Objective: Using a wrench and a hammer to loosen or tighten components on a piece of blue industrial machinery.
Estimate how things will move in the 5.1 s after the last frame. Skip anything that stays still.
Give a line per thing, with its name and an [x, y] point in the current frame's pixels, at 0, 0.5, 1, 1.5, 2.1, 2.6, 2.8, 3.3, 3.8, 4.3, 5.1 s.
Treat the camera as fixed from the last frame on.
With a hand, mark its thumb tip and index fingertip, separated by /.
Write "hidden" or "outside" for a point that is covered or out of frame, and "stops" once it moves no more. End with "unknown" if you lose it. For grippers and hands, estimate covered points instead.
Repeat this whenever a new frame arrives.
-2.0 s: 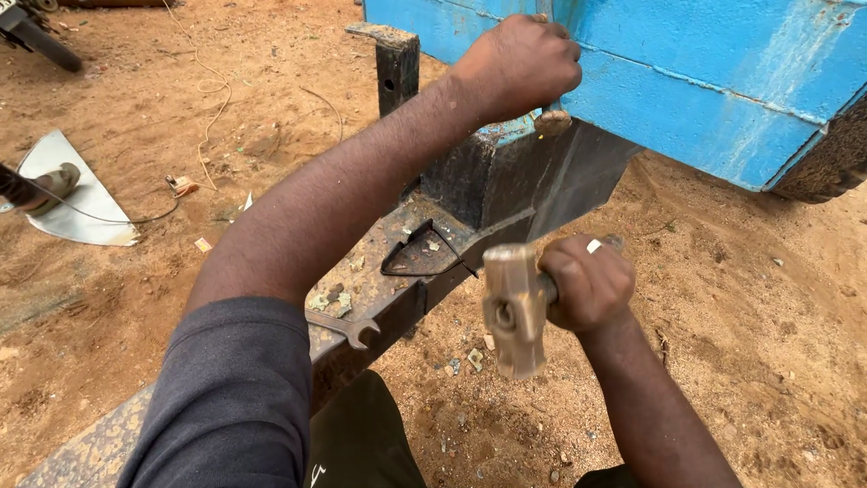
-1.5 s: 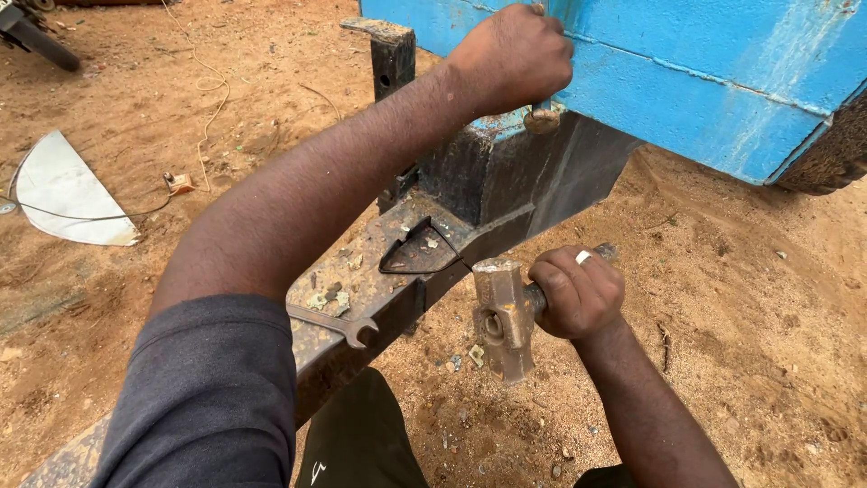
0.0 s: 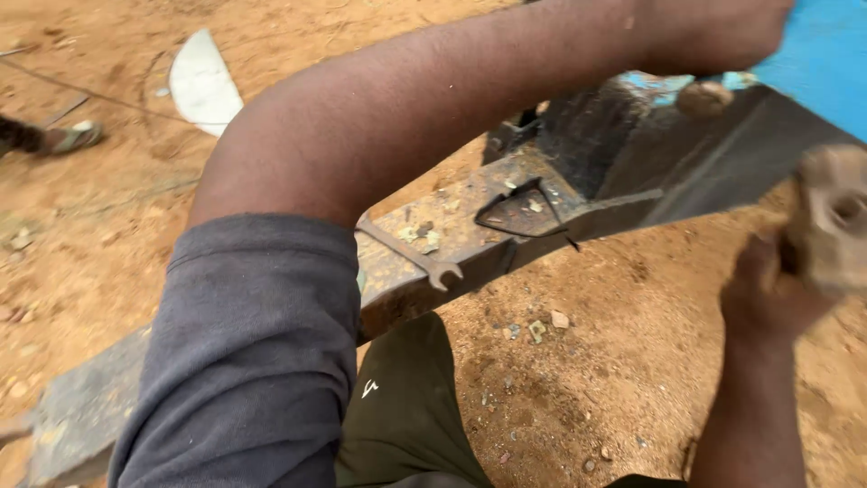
short steel sledgehammer: [829, 224] [773, 294] [742, 332] [722, 364] [684, 366] [627, 358] [611, 356] [641, 321] [637, 239] [625, 237] [647, 232]
blue steel chisel: [707, 68] [432, 69] [382, 91] [570, 170] [746, 34] [739, 23] outside [719, 5] outside [734, 25] [707, 50]
left hand: [760, 25]/[734, 31] [445, 45]/[443, 42] [386, 95]/[385, 85] [550, 171]/[579, 164] outside outside outside outside outside outside [719, 19]/[721, 17]

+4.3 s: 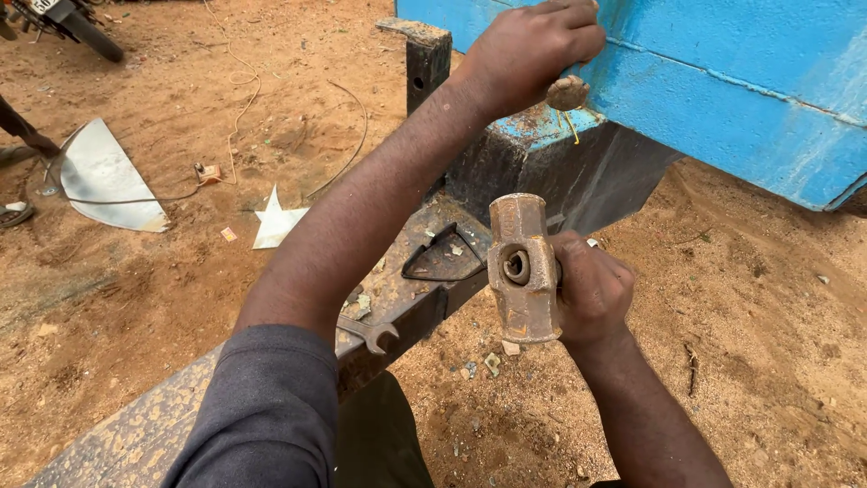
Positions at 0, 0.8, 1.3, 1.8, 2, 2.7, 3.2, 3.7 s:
short steel sledgehammer: [526, 267] [553, 252] [540, 235] [584, 248] [549, 270] [545, 280] [518, 295] [552, 210]
blue steel chisel: [573, 68] [560, 89] [561, 89] [534, 71] [554, 98] [552, 97] [551, 83] [519, 59]
left hand: [572, 45]/[581, 48] [561, 64]/[562, 63] [566, 73]/[561, 68] [537, 39]/[540, 39] [560, 69]/[552, 71] [561, 65]/[552, 68] [558, 52]/[553, 57] [522, 33]/[524, 39]
right hand: [513, 254]/[545, 252] [547, 237]/[578, 237] [531, 235]/[562, 231] [585, 236]/[617, 234] [555, 268]/[590, 251] [548, 281]/[581, 260] [522, 287]/[558, 263] [566, 197]/[589, 200]

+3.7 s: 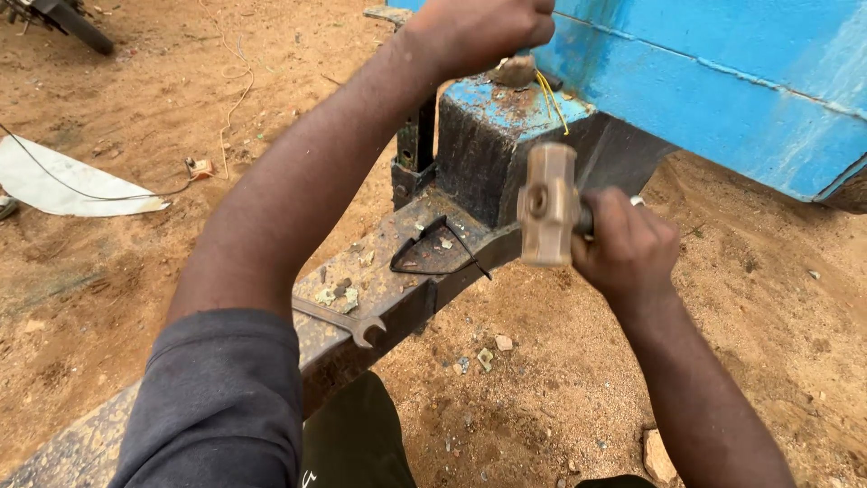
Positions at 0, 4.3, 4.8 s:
short steel sledgehammer: [553, 206] [576, 295] [620, 231]
right hand: [567, 193]/[591, 196] [578, 233]/[609, 231] [611, 206]/[633, 207]

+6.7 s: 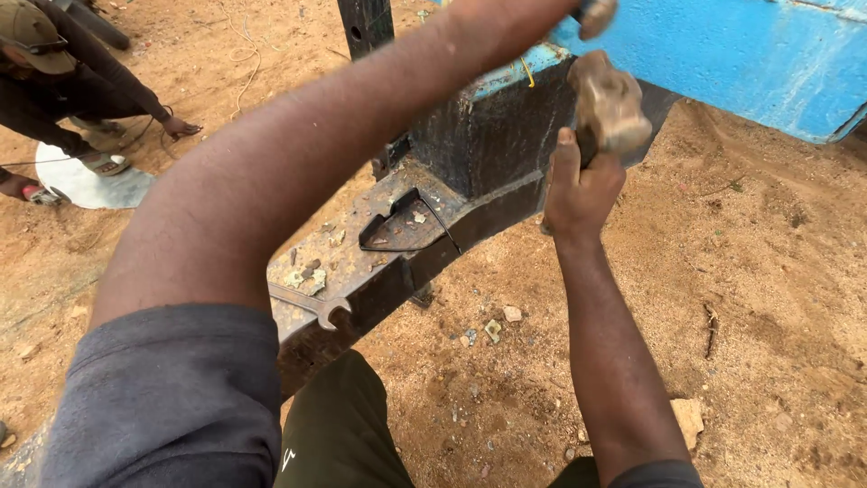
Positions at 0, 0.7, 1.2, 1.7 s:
short steel sledgehammer: [604, 115] [610, 223] [655, 232] [586, 244]
blue steel chisel: [588, 11] [578, 58] [555, 57] hidden
left hand: [549, 6]/outside [569, 9]/[570, 7] [545, 13]/[550, 8] unknown
right hand: [575, 152]/[581, 148] [572, 229]/[568, 227] [601, 213]/[596, 212] [543, 235]/[557, 243]

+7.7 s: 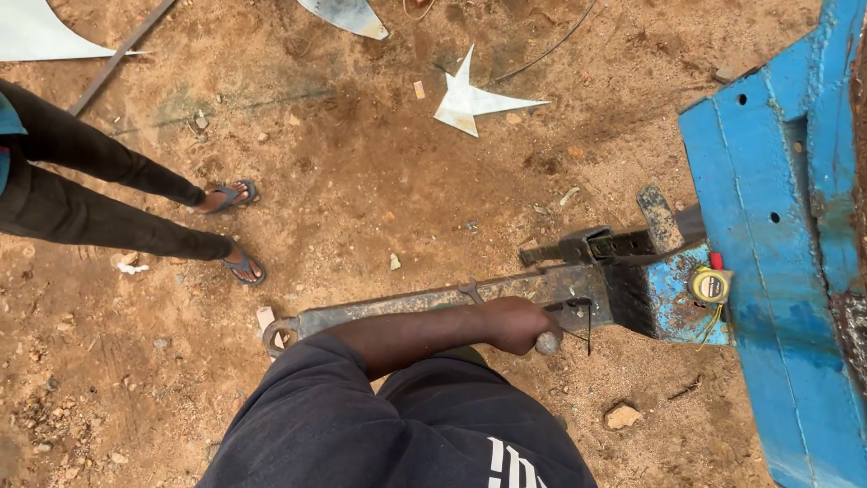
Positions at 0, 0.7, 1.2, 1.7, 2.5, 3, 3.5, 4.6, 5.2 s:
short steel sledgehammer: hidden [582, 437] outside outside [620, 349] [613, 338] [628, 340] [636, 368] [633, 368]
blue steel chisel: [547, 340] [533, 330] [619, 339] [726, 259] [764, 294] [772, 299] [775, 310] stops
left hand: [526, 338]/[562, 342] [534, 354]/[540, 343] [612, 337]/[613, 327] [714, 265]/[706, 253] [743, 324]/[748, 312] [747, 321]/[743, 320] [750, 336]/[743, 331] [750, 347]/[747, 338] [751, 345]/[747, 335]
right hand: [570, 472]/[581, 484] [572, 443]/[579, 468] outside outside [629, 358]/[651, 345] [637, 341]/[667, 336] [632, 365]/[662, 352] [633, 389]/[661, 387] [631, 390]/[655, 386]

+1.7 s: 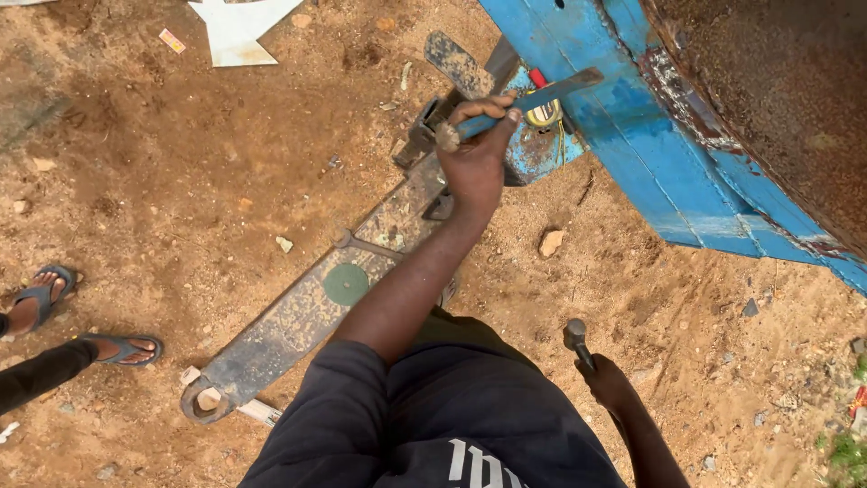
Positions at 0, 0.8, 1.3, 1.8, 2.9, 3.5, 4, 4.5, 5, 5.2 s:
short steel sledgehammer: [578, 343] [472, 300] [455, 304] [483, 264] [508, 275] [506, 276] [547, 254] [546, 273] [539, 266] [546, 281]
blue steel chisel: [522, 104] [576, 114] [585, 114] [593, 124] [597, 131] [594, 128] [560, 135] [604, 113] [598, 134] [599, 136]
left hand: [515, 117]/[500, 113] [573, 161]/[570, 148] [575, 155]/[571, 156] [586, 167]/[577, 168] [590, 183]/[583, 175] [591, 174]/[583, 168] [582, 171]/[571, 162] [586, 189]/[592, 159] [586, 181]/[586, 182] [583, 181]/[587, 183]
right hand: [576, 361]/[586, 376] [486, 302]/[497, 273] [481, 285]/[501, 263] [499, 289]/[515, 258] [515, 301]/[537, 281] [514, 303]/[532, 282] [554, 273]/[571, 273] [552, 290]/[565, 282] [558, 270]/[571, 270] [555, 283]/[570, 282]

